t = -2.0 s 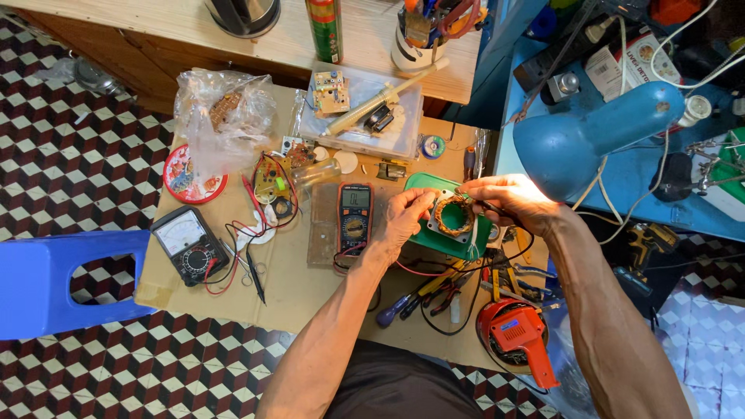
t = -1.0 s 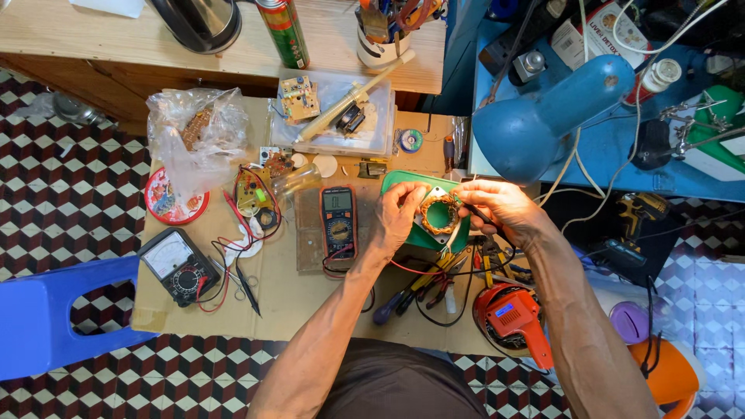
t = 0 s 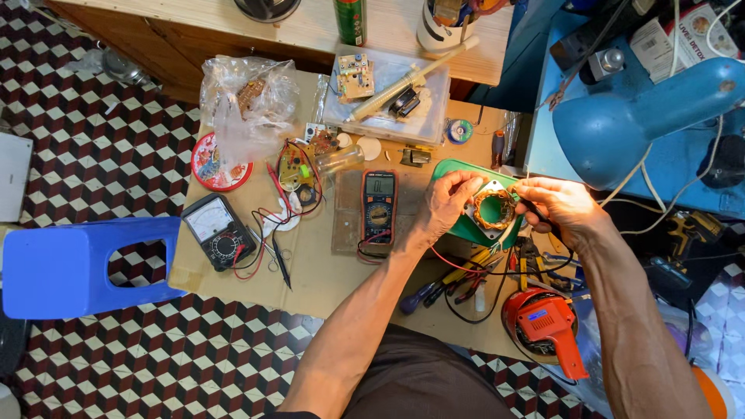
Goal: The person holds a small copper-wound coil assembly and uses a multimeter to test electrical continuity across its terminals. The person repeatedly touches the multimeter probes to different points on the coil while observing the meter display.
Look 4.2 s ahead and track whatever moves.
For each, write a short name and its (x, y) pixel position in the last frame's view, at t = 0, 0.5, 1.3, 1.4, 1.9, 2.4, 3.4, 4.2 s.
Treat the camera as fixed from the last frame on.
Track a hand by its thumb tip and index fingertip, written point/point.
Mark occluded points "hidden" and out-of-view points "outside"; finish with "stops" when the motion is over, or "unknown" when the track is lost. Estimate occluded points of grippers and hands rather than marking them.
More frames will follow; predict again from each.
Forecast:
black multimeter probe: (531, 208) (533, 210) (533, 225) (533, 225) (536, 224) (531, 222) (533, 223) hidden

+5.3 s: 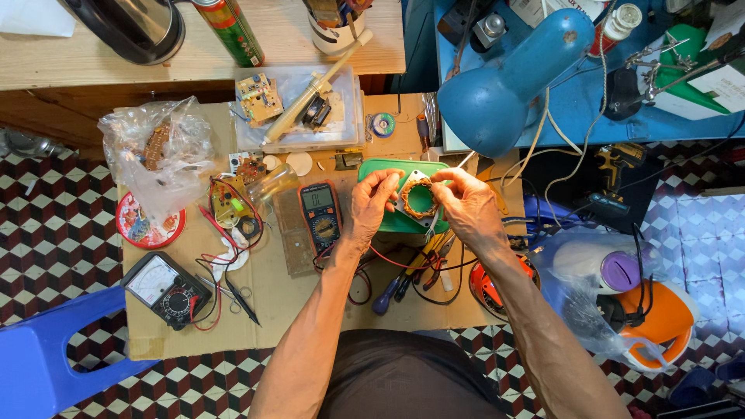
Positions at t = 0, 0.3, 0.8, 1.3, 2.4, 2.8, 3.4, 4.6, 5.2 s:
black multimeter probe: hidden hidden hidden hidden hidden hidden (456, 315) (482, 235) (455, 187)
right hand: (435, 187)/(431, 182) (436, 187)/(433, 182) (439, 185)/(436, 181) (439, 185)/(435, 180) (427, 182)/(430, 181) (435, 178)/(439, 176) (440, 269)/(434, 259) (448, 215)/(462, 206) (425, 185)/(432, 179)

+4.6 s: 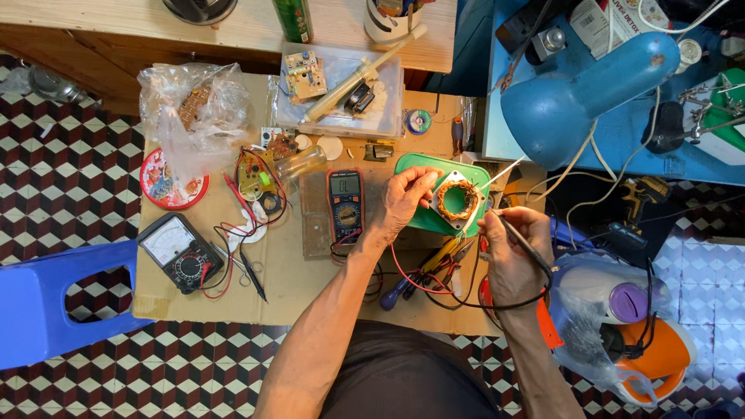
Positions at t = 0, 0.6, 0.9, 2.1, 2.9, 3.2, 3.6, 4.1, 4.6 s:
black multimeter probe: (520, 241) (498, 189) (501, 187) (495, 179) (505, 176) (504, 176) (494, 182) (493, 186) (500, 180)
right hand: (489, 216)/(504, 210) (468, 183)/(474, 178) (470, 183)/(476, 181) (466, 180)/(472, 180) (472, 176)/(468, 175) (470, 178)/(467, 172) (465, 182)/(465, 175) (463, 185)/(462, 177) (469, 180)/(465, 175)

